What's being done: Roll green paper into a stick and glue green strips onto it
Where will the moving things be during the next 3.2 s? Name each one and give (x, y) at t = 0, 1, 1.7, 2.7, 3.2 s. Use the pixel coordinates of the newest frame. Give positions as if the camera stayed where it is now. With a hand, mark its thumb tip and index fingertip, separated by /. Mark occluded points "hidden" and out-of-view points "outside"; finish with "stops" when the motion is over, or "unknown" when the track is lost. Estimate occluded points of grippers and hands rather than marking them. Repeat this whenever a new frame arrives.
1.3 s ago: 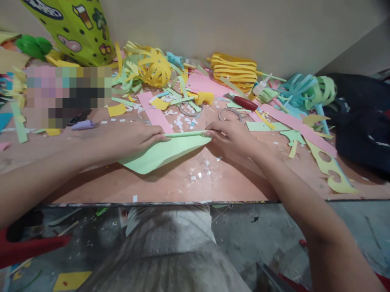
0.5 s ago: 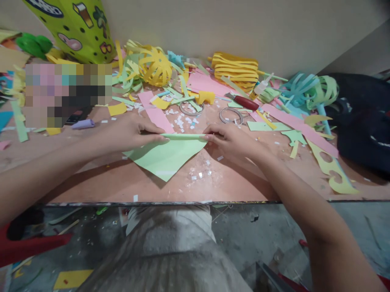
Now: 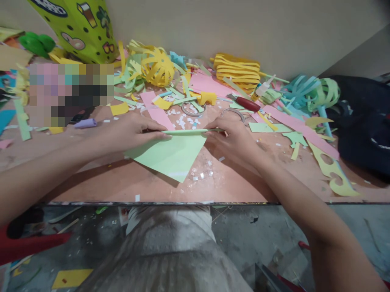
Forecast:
left hand: (168, 136)/(167, 138) (167, 135)/(159, 141) (165, 133)/(152, 141) unknown
right hand: (207, 133)/(204, 133) (206, 131)/(203, 124) (207, 134)/(204, 118) (206, 134)/(207, 136) (205, 134)/(204, 138)

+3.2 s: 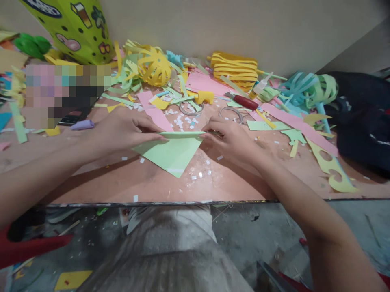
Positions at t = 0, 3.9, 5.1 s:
right hand: (203, 134)/(202, 137) (205, 132)/(198, 124) (206, 130)/(198, 125)

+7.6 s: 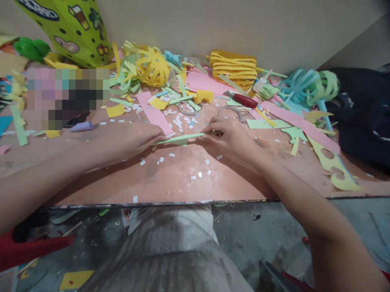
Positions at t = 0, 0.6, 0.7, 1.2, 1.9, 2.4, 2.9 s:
light green rolled paper sheet: (178, 139) (179, 138) (178, 138) (180, 149) (176, 129) (181, 134) (180, 134)
left hand: (161, 138)/(154, 144) (164, 142)/(156, 145) (164, 141)/(155, 146) (171, 149)/(160, 152) (184, 162)/(179, 159) (184, 159)/(174, 166) (184, 159)/(176, 167)
right hand: (199, 137)/(200, 138) (202, 135)/(195, 132) (203, 134)/(197, 132) (190, 146)/(194, 156) (187, 140)/(197, 154) (182, 145)/(190, 160) (184, 145)/(190, 158)

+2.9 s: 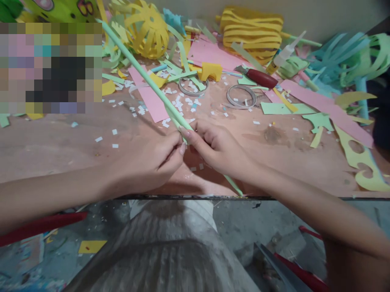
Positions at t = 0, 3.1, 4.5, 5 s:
light green rolled paper sheet: (177, 116) (180, 137) (176, 143) (176, 144)
left hand: (182, 148)/(173, 156) (169, 135)/(178, 124) (168, 148)/(173, 144) (168, 147)/(171, 143)
right hand: (180, 130)/(189, 146) (180, 143)/(188, 156) (185, 145)/(182, 158) (185, 150)/(178, 154)

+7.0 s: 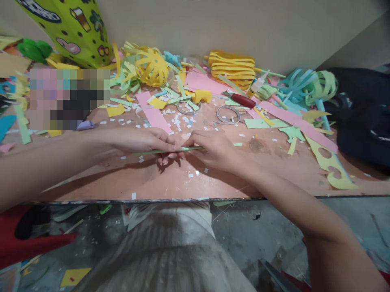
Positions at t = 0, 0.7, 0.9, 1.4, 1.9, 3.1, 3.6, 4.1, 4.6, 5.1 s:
light green rolled paper sheet: (180, 150) (183, 147) (181, 142) (183, 126) (183, 133) (184, 133) (184, 134) (184, 129) (188, 132) (189, 137)
thin tape roll: (228, 114) (228, 114) (228, 114) (228, 116) (222, 109) (199, 112) (212, 100) (224, 108) stops
left hand: (181, 156)/(172, 165) (184, 149)/(175, 162) (183, 143)/(173, 155) (189, 128)/(181, 139) (188, 130)/(178, 138) (188, 124)/(182, 129) (188, 134)/(189, 131) (183, 130)/(188, 121) (187, 132)/(186, 136) (187, 138)/(178, 141)
right hand: (184, 150)/(185, 150) (183, 156)/(186, 148) (186, 152)/(183, 139) (228, 124)/(231, 123) (220, 110)/(225, 114) (192, 123)/(195, 126) (209, 102)/(208, 97) (221, 97)/(225, 104) (251, 85)/(278, 59) (242, 91)/(256, 80)

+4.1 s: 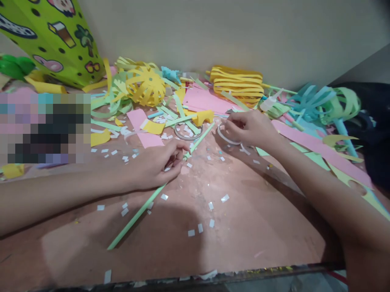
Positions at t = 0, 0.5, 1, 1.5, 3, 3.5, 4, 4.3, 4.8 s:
light green rolled paper sheet: (182, 162) (187, 166) (188, 173) (185, 174) (185, 172) stops
small clear glue bottle: (269, 102) (269, 102) (264, 104) (233, 108) (202, 145) stops
left hand: (181, 164)/(187, 152) (185, 168)/(185, 171) (185, 175)/(174, 179) (180, 181)/(173, 183) (177, 176)/(177, 176) (178, 175)/(176, 176) stops
right hand: (226, 121)/(231, 129) (259, 103)/(289, 76) (248, 109)/(264, 99) (231, 110)/(232, 97) (197, 158)/(207, 152) (197, 159)/(209, 156) (194, 157)/(209, 155) (196, 155)/(210, 155) (198, 154)/(210, 152)

